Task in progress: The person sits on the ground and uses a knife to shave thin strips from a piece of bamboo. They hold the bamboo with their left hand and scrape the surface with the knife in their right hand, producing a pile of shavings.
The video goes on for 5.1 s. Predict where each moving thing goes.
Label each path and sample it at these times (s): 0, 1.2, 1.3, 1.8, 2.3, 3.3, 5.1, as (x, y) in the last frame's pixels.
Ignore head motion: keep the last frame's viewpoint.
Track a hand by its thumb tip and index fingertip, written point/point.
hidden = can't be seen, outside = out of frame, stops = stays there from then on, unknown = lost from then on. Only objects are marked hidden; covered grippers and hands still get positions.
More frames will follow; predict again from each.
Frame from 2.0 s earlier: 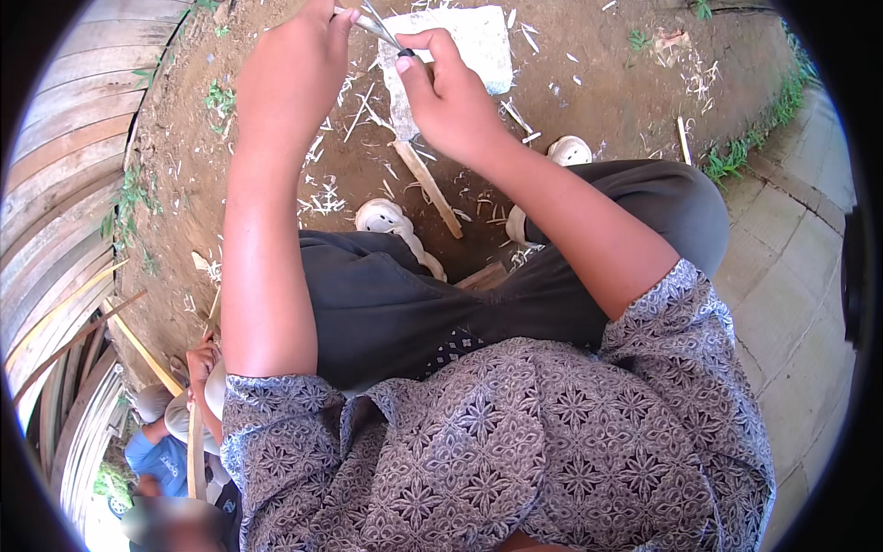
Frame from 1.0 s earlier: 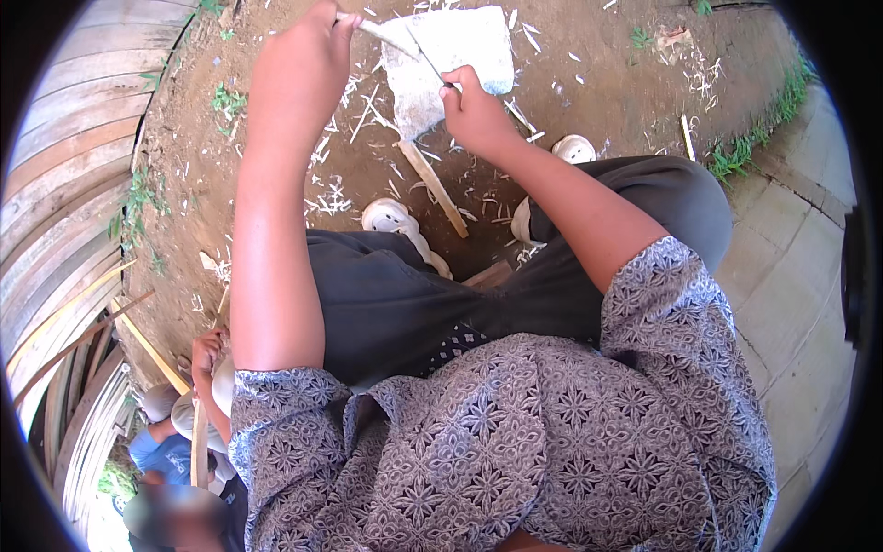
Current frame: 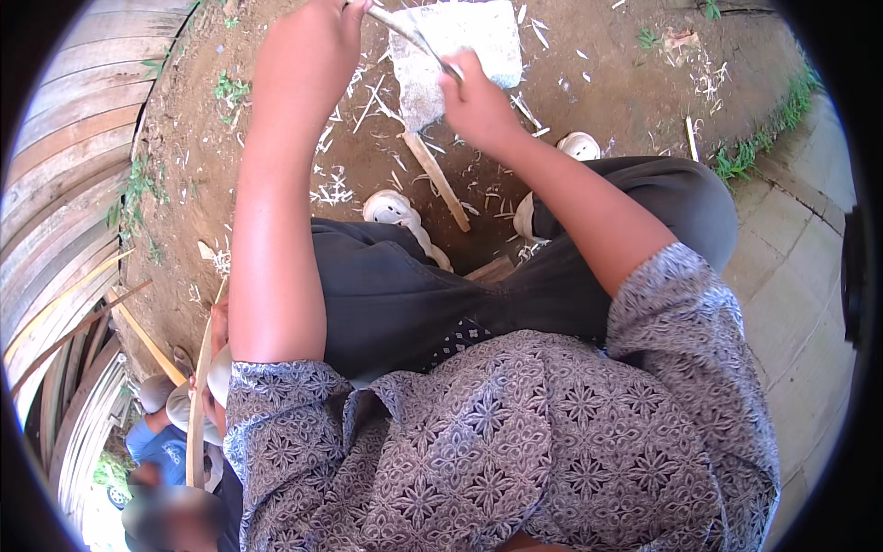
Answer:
small knife with wooden handle: (443, 65) (423, 57) (448, 80) (453, 82) (405, 65) (381, 50) (398, 50)
short pale bamboo piece: (392, 22) (381, 24) (383, 26) (385, 28) (360, 44) (365, 42) (377, 41)
left hand: (367, 5)/(345, 19) (360, 11)/(336, 24) (355, 11)/(334, 24) (356, 12)/(336, 25) (334, 47)/(325, 60) (345, 45)/(332, 56) (362, 42)/(346, 53)
right hand: (444, 84)/(450, 70) (428, 84)/(436, 68) (441, 94)/(447, 78) (455, 97)/(462, 83) (411, 85)/(417, 74) (400, 77)/(405, 70) (414, 70)/(424, 67)

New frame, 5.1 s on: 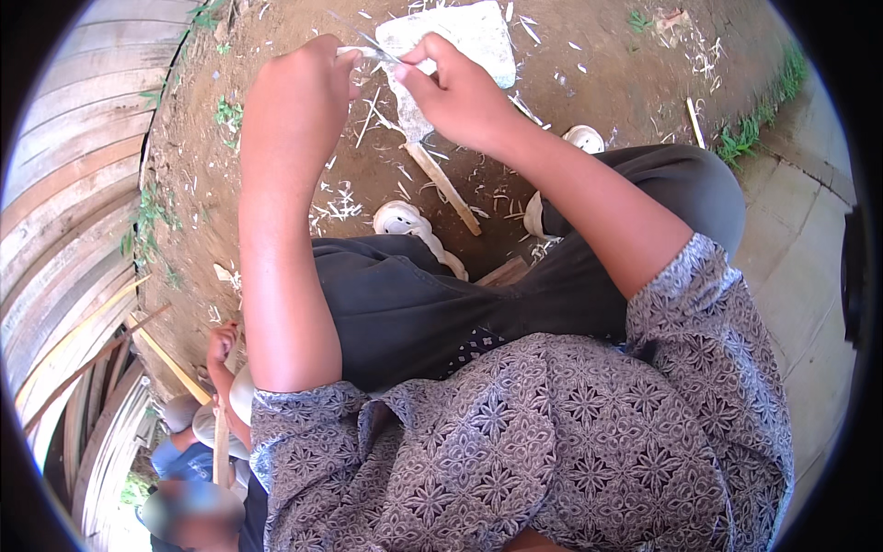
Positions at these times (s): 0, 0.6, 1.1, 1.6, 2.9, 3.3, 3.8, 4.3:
small knife with wooden handle: (393, 58) (413, 61) (388, 59) (466, 89) (441, 60) (392, 49) (404, 56) (441, 68)
short pale bamboo piece: (370, 52) (379, 49) (377, 53) (383, 54) (400, 42) (383, 46) (382, 45) (375, 30)
left hand: (354, 54)/(340, 67) (351, 62)/(339, 67) (353, 58)/(345, 65) (348, 51)/(342, 59) (367, 53)/(349, 62) (367, 55)/(353, 63) (361, 51)/(345, 61) (347, 28)/(324, 33)
right hand: (411, 77)/(421, 73) (415, 83)/(425, 80) (402, 74)/(412, 77) (470, 94)/(482, 93) (434, 71)/(442, 72) (423, 70)/(430, 66) (427, 74)/(436, 69) (441, 77)/(446, 79)

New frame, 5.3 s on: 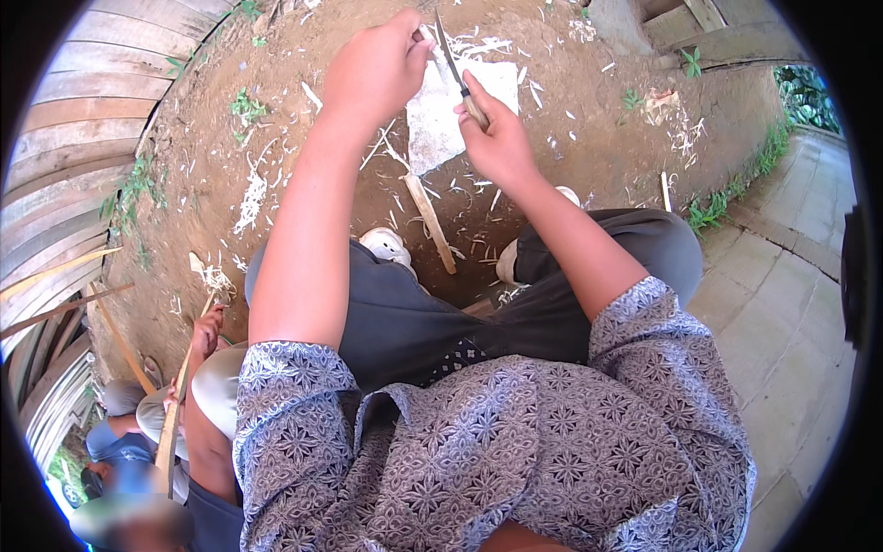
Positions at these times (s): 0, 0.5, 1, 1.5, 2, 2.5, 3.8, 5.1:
small knife with wooden handle: (461, 84) (466, 98) (463, 100) (449, 74) (458, 96) (467, 108) (454, 91) (440, 93)
left hand: (430, 45)/(414, 44) (426, 47)/(413, 43) (421, 44)/(407, 43) (415, 43)/(400, 42) (404, 46)/(391, 45) (399, 44)/(387, 41) (397, 47)/(383, 42) (406, 67)/(394, 65)
right hand: (464, 115)/(467, 81) (472, 121)/(471, 103) (463, 111)/(468, 92) (461, 110)/(466, 92) (459, 115)/(464, 98) (469, 122)/(474, 109) (453, 113)/(460, 100) (445, 113)/(444, 102)

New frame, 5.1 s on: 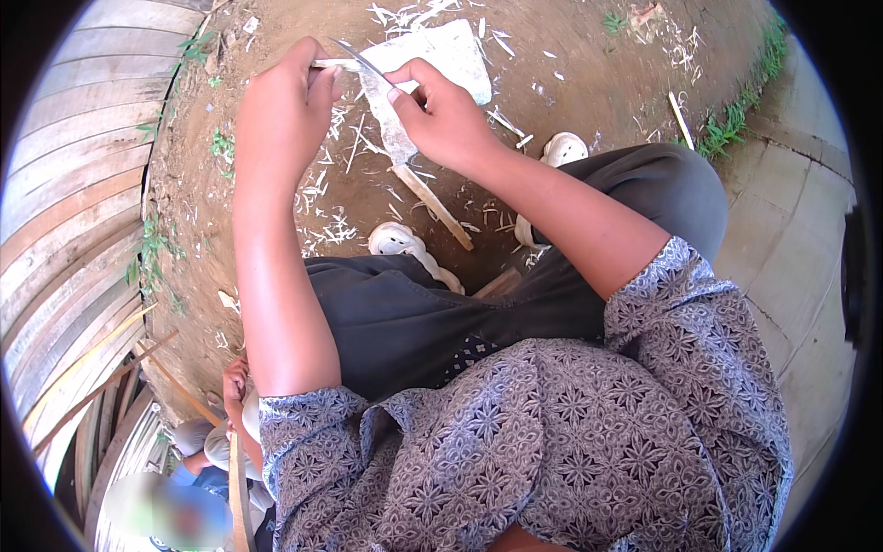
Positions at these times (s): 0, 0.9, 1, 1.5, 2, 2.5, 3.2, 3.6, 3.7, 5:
small knife with wooden handle: (385, 80) (389, 78) (396, 81) (415, 81) (412, 85) (389, 72) (419, 74) (399, 77) (411, 80) (396, 76)
left hand: (331, 72)/(319, 74) (323, 82)/(318, 84) (322, 84)/(318, 85) (326, 72)/(324, 72) (314, 78)/(314, 81) (318, 75)/(317, 77) (315, 70)/(304, 76) (334, 59)/(311, 73) (338, 60)/(315, 69) (316, 74)/(303, 88)
right hand: (397, 99)/(395, 87) (399, 91)/(399, 92) (404, 94)/(405, 94) (420, 82)/(422, 82) (418, 93)/(422, 92) (400, 82)/(403, 80) (420, 79)/(424, 78) (407, 88)/(414, 90) (416, 87)/(424, 90) (402, 83)/(406, 84)

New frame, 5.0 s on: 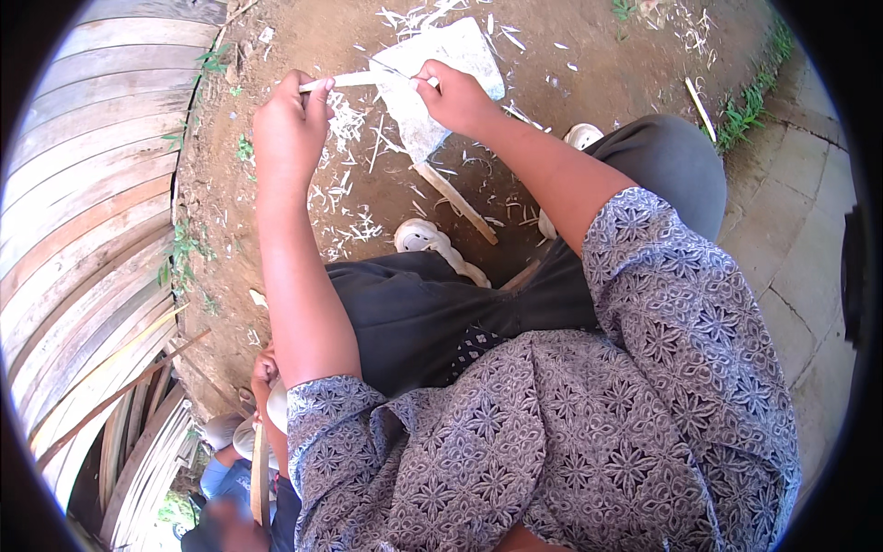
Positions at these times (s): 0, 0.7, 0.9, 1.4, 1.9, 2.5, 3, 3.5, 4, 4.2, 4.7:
small knife with wooden handle: (408, 77) (396, 75) (426, 85) (427, 71) (447, 81) (431, 85) (428, 81) (430, 88) (434, 75) (439, 69) (434, 79)
short pale bamboo piece: (352, 80) (363, 67) (376, 69) (372, 63) (379, 69) (357, 103) (392, 117) (403, 117) (401, 108) stops
left hand: (328, 82)/(317, 96) (347, 65)/(328, 71) (356, 62)/(337, 65) (354, 59)/(338, 60) (357, 59)/(343, 56) (328, 117)/(319, 107) (381, 149)/(375, 151) (389, 154)/(392, 152) (392, 159)/(393, 155) (388, 158)/(389, 156) (393, 138)/(391, 145)
right hand: (414, 84)/(418, 85) (415, 95)/(408, 65) (428, 99)/(430, 81) (445, 85)/(444, 73) (456, 94)/(460, 81) (439, 101)/(440, 86) (434, 90)/(445, 84) (439, 93)/(459, 91) (445, 80)/(462, 77) (446, 71)/(465, 68) (439, 86)/(468, 77)

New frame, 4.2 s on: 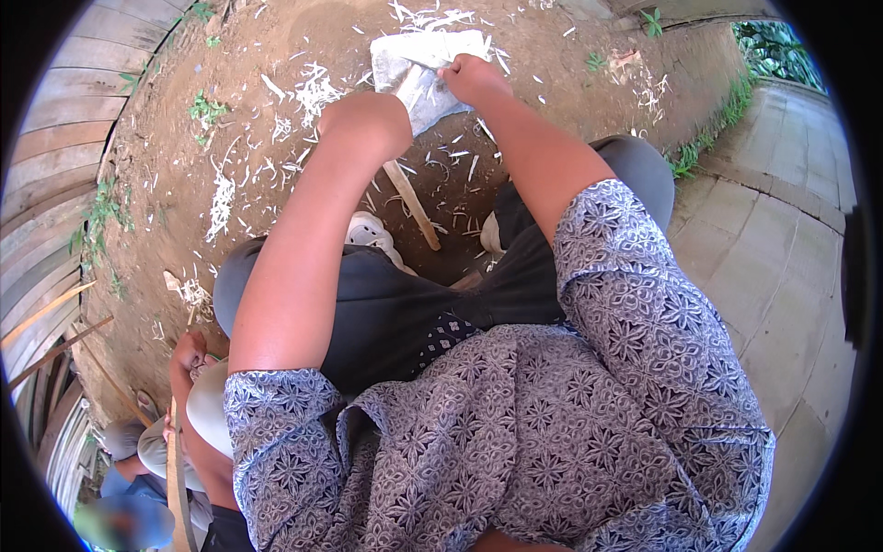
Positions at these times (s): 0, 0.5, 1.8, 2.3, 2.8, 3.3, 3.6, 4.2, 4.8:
small knife with wooden handle: (433, 69) (430, 75) (420, 75) (436, 62) (426, 75) (423, 74) (420, 68) (427, 79) (409, 66)
short pale bamboo piece: (408, 87) (405, 90) (399, 90) (408, 82) (398, 85) (394, 83) (391, 79) (395, 54) (384, 63)
left hand: (383, 130)/(378, 132) (393, 113)/(380, 122) (395, 101)/(375, 130) (394, 102)/(382, 127) (384, 97)/(377, 120) (381, 92)/(369, 118) (378, 87)/(366, 114) (414, 58)/(408, 60) (400, 50)/(392, 77)
right hand: (441, 73)/(455, 75) (435, 82)/(460, 83) (426, 81)/(452, 79) (437, 65)/(456, 72) (433, 81)/(457, 84) (429, 80)/(453, 82) (424, 72)/(447, 90) (432, 83)/(446, 100) (414, 74)/(423, 87)

